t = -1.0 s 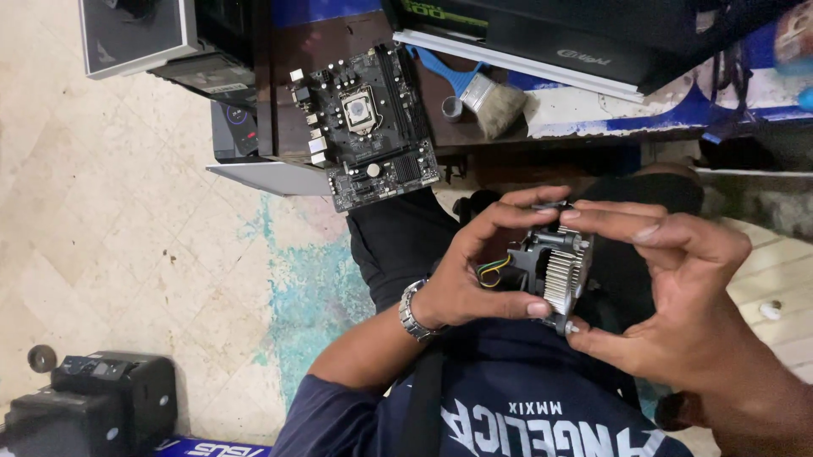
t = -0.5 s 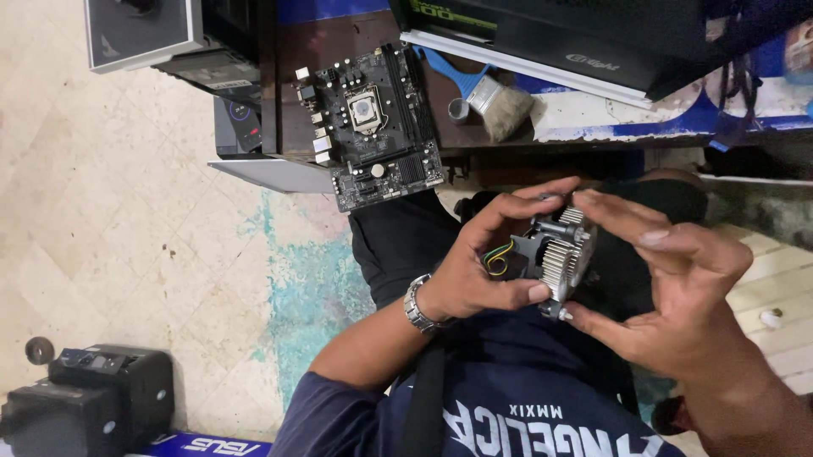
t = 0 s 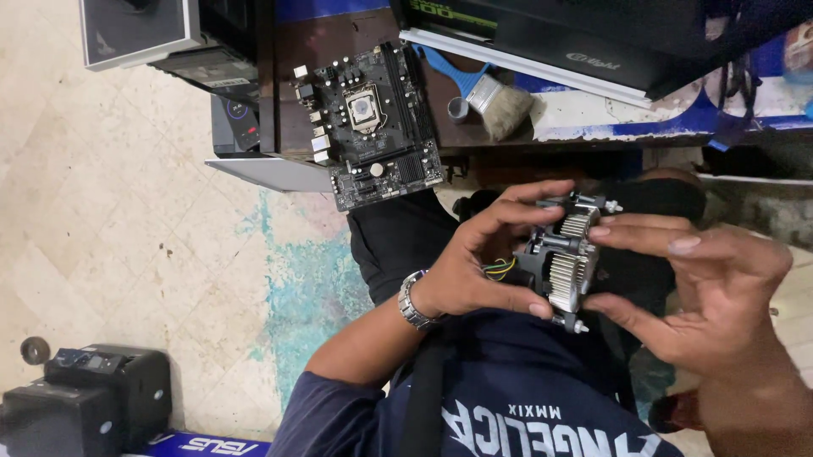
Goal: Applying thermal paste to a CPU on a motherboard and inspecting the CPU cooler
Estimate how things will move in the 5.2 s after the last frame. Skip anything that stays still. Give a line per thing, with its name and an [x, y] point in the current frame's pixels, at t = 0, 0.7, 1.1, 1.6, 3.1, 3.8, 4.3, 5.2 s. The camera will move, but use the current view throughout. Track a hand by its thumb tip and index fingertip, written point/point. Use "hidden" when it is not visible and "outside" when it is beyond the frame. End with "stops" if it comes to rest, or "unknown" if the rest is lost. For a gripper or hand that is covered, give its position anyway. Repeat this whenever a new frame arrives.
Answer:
CPU cooler with fan and round heatsink: [564, 259] [552, 271] [543, 231] [576, 235] [489, 209] [492, 216] [491, 211] [530, 245]
left hand: [542, 312]/[551, 217] [522, 331]/[539, 235] [483, 255]/[521, 166] [504, 280]/[543, 181] [431, 229]/[471, 144] [429, 226]/[485, 150] [434, 231]/[475, 147] [521, 307]/[518, 222]
right hand: [590, 314]/[674, 238] [585, 310]/[674, 268] [564, 323]/[699, 178] [598, 311]/[729, 130] [575, 299]/[643, 209] [573, 303]/[644, 222] [641, 257]/[691, 224] [629, 225]/[678, 173]

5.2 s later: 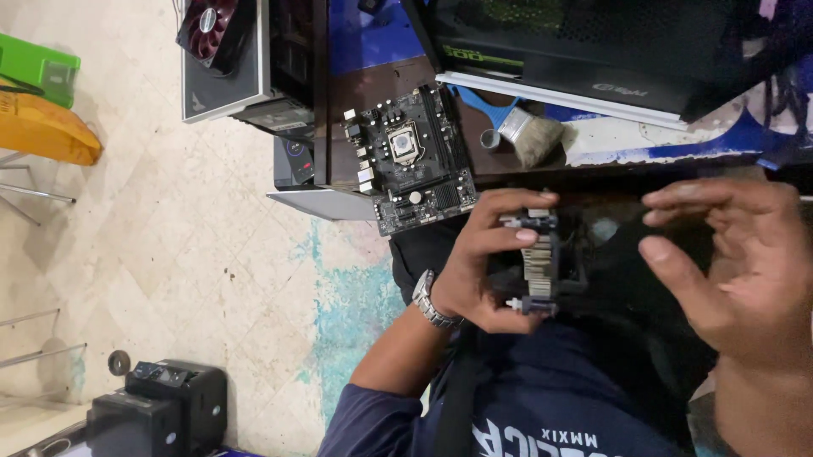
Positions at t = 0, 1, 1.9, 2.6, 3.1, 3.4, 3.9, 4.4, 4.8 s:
CPU cooler with fan and round heatsink: [546, 260] [581, 260] [556, 234] [540, 298] [565, 294] [540, 263] [552, 260] [633, 239] [634, 240]
left hand: [542, 319]/[532, 239] [583, 309]/[593, 222] [546, 231]/[544, 182] [508, 360]/[524, 303] [566, 353]/[576, 353] [542, 328]/[496, 281] [549, 313]/[552, 322] [374, 182]/[334, 158] [355, 179]/[340, 164]
right hand: [650, 242]/[695, 192] [599, 309]/[644, 275] [596, 316]/[591, 310] [613, 250]/[643, 203] [592, 244]/[631, 207] [644, 248]/[672, 204] [560, 323]/[594, 192] [641, 278]/[657, 179] [646, 279]/[660, 184]

